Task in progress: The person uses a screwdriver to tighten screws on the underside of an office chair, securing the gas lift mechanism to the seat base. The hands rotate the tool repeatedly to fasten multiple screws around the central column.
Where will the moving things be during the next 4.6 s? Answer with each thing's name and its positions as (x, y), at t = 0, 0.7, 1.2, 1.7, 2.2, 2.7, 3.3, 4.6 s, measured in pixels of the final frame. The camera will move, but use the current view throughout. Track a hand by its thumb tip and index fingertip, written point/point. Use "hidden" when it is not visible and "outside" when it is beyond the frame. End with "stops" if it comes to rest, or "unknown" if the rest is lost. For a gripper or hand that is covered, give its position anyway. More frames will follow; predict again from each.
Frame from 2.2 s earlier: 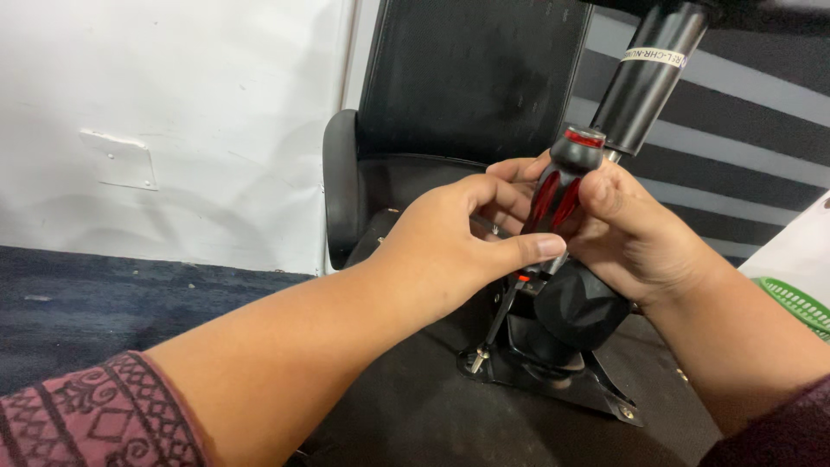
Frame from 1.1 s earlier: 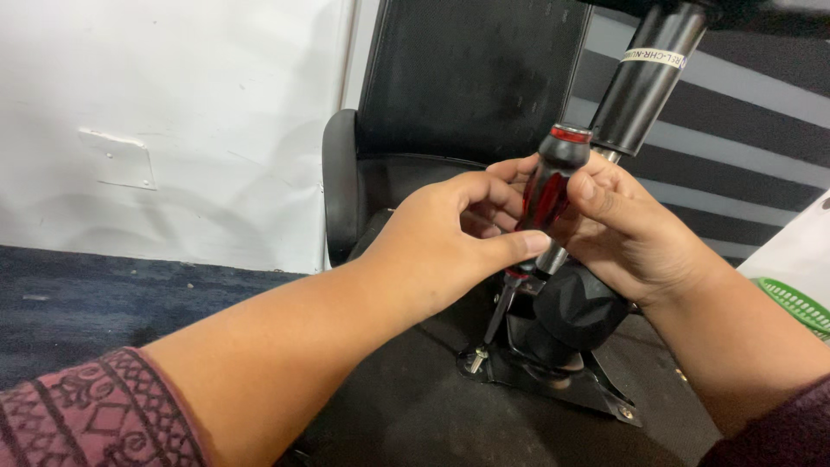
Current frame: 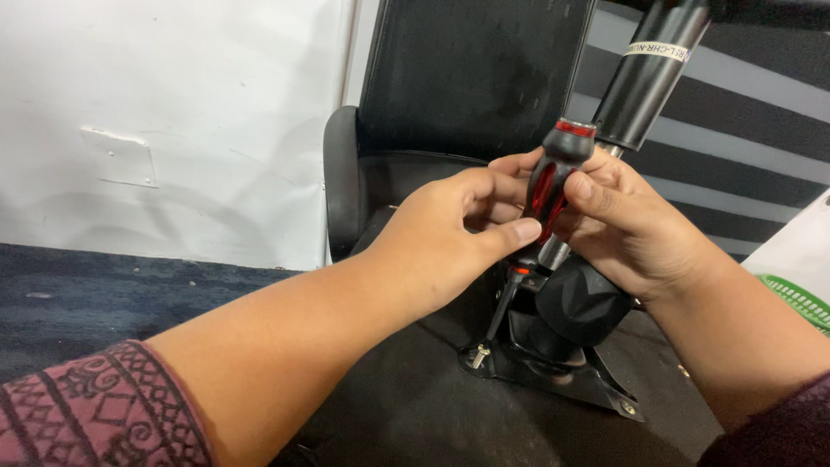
red and black screwdriver: (542, 214) (542, 214) (541, 214) (541, 213) (531, 213) (523, 212) (522, 212) (532, 208)
left hand: (542, 228)/(534, 199) (553, 237)/(526, 217) (540, 247)/(519, 220) (546, 241)/(529, 224) (521, 158)/(489, 150) (544, 157)/(553, 103) (540, 172)/(516, 156) (527, 193)/(518, 171)
right hand: (573, 183)/(503, 171) (569, 187)/(501, 178) (568, 184)/(500, 168) (575, 185)/(502, 165) (559, 180)/(511, 165) (561, 180)/(507, 171) (571, 151)/(553, 175) (572, 158)/(529, 151)

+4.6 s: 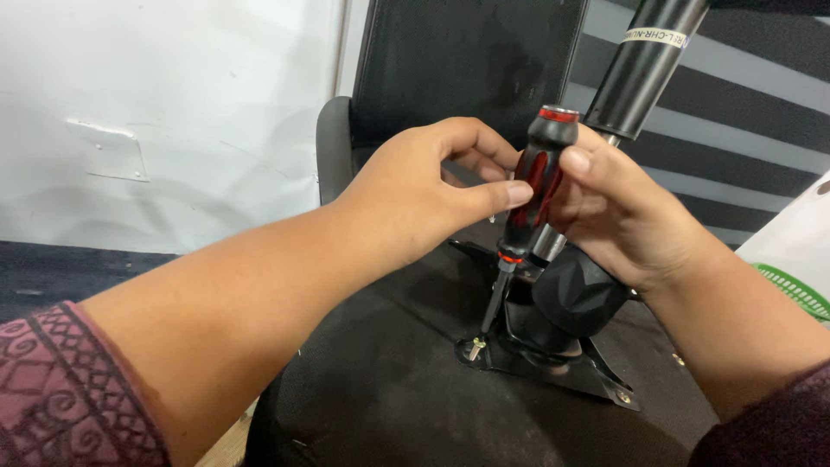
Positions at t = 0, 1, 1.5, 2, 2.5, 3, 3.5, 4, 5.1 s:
left hand: (524, 193)/(515, 171) (529, 181)/(528, 159) (542, 193)/(529, 171) (515, 169)/(518, 152) (522, 155)/(516, 153) (531, 171)/(509, 148) (535, 168)/(523, 145) (534, 173)/(528, 149) (548, 177)/(543, 172)
right hand: (568, 156)/(525, 150) (580, 159)/(530, 152) (585, 158)/(538, 157) (554, 178)/(518, 146) (574, 157)/(527, 156) (561, 170)/(521, 178) (549, 170)/(512, 165) (560, 176)/(556, 174) (561, 183)/(540, 157)

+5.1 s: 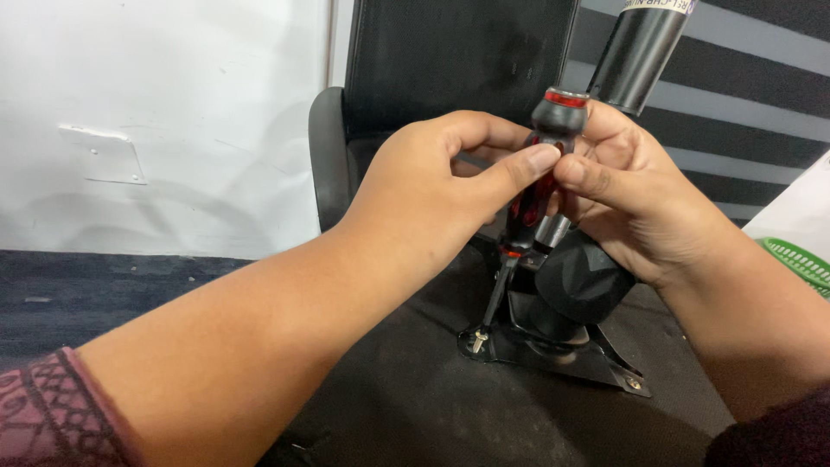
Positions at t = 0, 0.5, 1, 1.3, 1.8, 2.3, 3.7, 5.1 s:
red and black screwdriver: (532, 201) (529, 192) (538, 189) (542, 183) (531, 190) (530, 184) stops
left hand: (548, 156)/(542, 151) (527, 144)/(518, 145) (560, 206)/(530, 150) (548, 199)/(530, 158) (554, 215)/(522, 163) (545, 207)/(528, 155) (553, 191)/(523, 148) (554, 188)/(525, 150)
right hand: (562, 161)/(539, 134) (575, 152)/(547, 116) (556, 167)/(528, 144) (572, 144)/(522, 141) (561, 147)/(519, 143) (574, 142)/(518, 146) (567, 149)/(523, 137) (569, 151)/(513, 142)

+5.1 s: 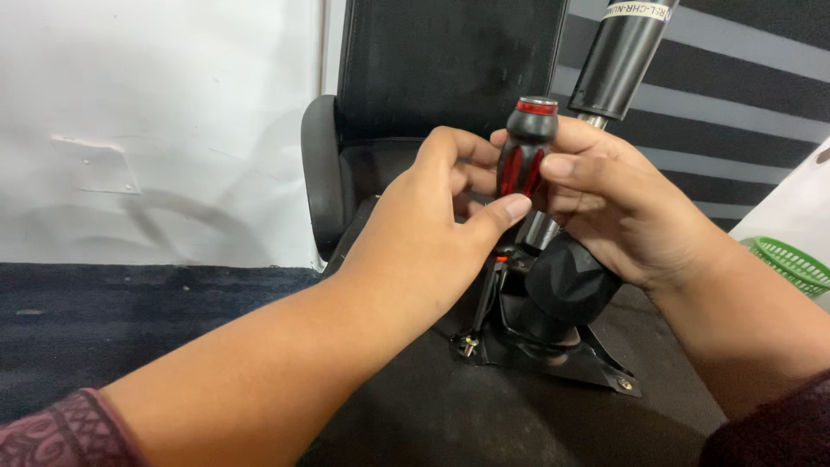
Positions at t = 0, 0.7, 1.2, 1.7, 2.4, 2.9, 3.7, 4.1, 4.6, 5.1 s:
red and black screwdriver: (516, 188) (518, 198) (521, 189) (516, 189) (513, 192) (510, 197) (515, 187) (525, 184) (521, 206) (518, 187)
left hand: (536, 196)/(508, 158) (535, 221)/(500, 182) (533, 211)/(501, 169) (518, 209)/(495, 164) (523, 211)/(500, 163) (530, 218)/(503, 172) (530, 200)/(504, 153) (531, 201)/(510, 159) (512, 172)/(494, 158) (519, 200)/(511, 168)
right hand: (551, 159)/(497, 150) (532, 171)/(497, 160) (538, 172)/(506, 153) (534, 174)/(505, 147) (539, 170)/(503, 146) (537, 173)/(502, 147) (550, 157)/(506, 146) (547, 158)/(505, 156) (547, 168)/(507, 156) (555, 157)/(497, 150)

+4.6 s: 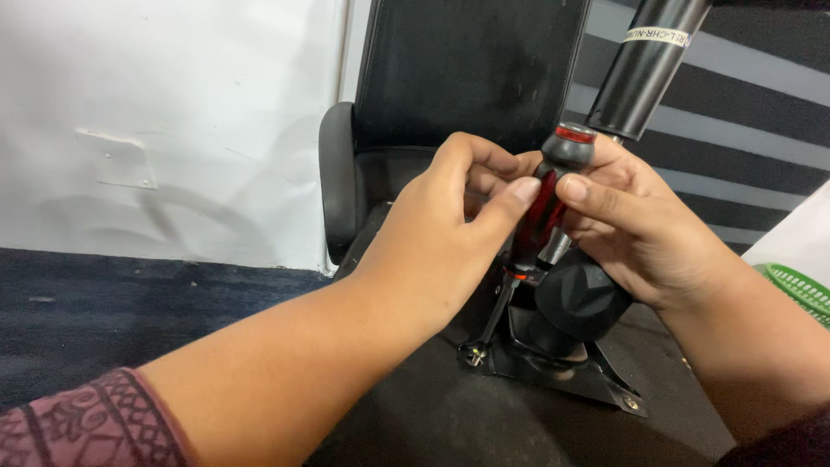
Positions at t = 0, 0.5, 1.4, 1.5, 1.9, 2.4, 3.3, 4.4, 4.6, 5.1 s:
red and black screwdriver: (538, 221) (535, 202) (530, 217) (537, 221) (544, 213) (542, 203) (533, 220) stops
left hand: (531, 187)/(513, 173) (537, 215)/(529, 183) (517, 202)/(507, 182) (520, 204)/(506, 179) (558, 237)/(527, 195) (542, 221)/(519, 176) (532, 188)/(541, 176) (525, 211)/(514, 187) (547, 206)/(525, 179) (534, 208)/(539, 168)

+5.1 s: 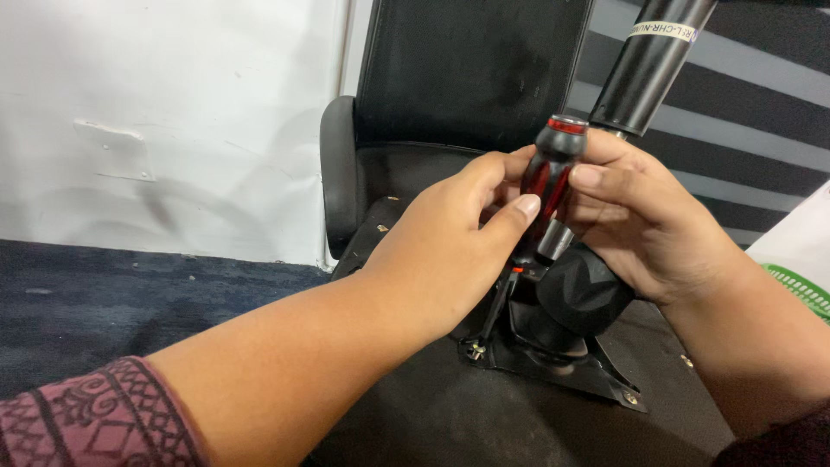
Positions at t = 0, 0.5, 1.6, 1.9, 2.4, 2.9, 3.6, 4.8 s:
red and black screwdriver: (539, 214) (548, 221) (548, 206) (532, 215) (536, 217) (533, 220) (546, 206) (524, 208)
left hand: (539, 203)/(544, 163) (550, 202)/(539, 186) (570, 229)/(534, 198) (523, 196)/(515, 172) (543, 191)/(537, 167) (542, 196)/(529, 174) (548, 219)/(530, 186) (554, 221)/(517, 196)
right hand: (572, 173)/(526, 165) (568, 170)/(528, 164) (580, 189)/(533, 175) (574, 170)/(543, 147) (559, 181)/(527, 150) (568, 168)/(531, 156) (580, 169)/(531, 164) (559, 191)/(535, 157)

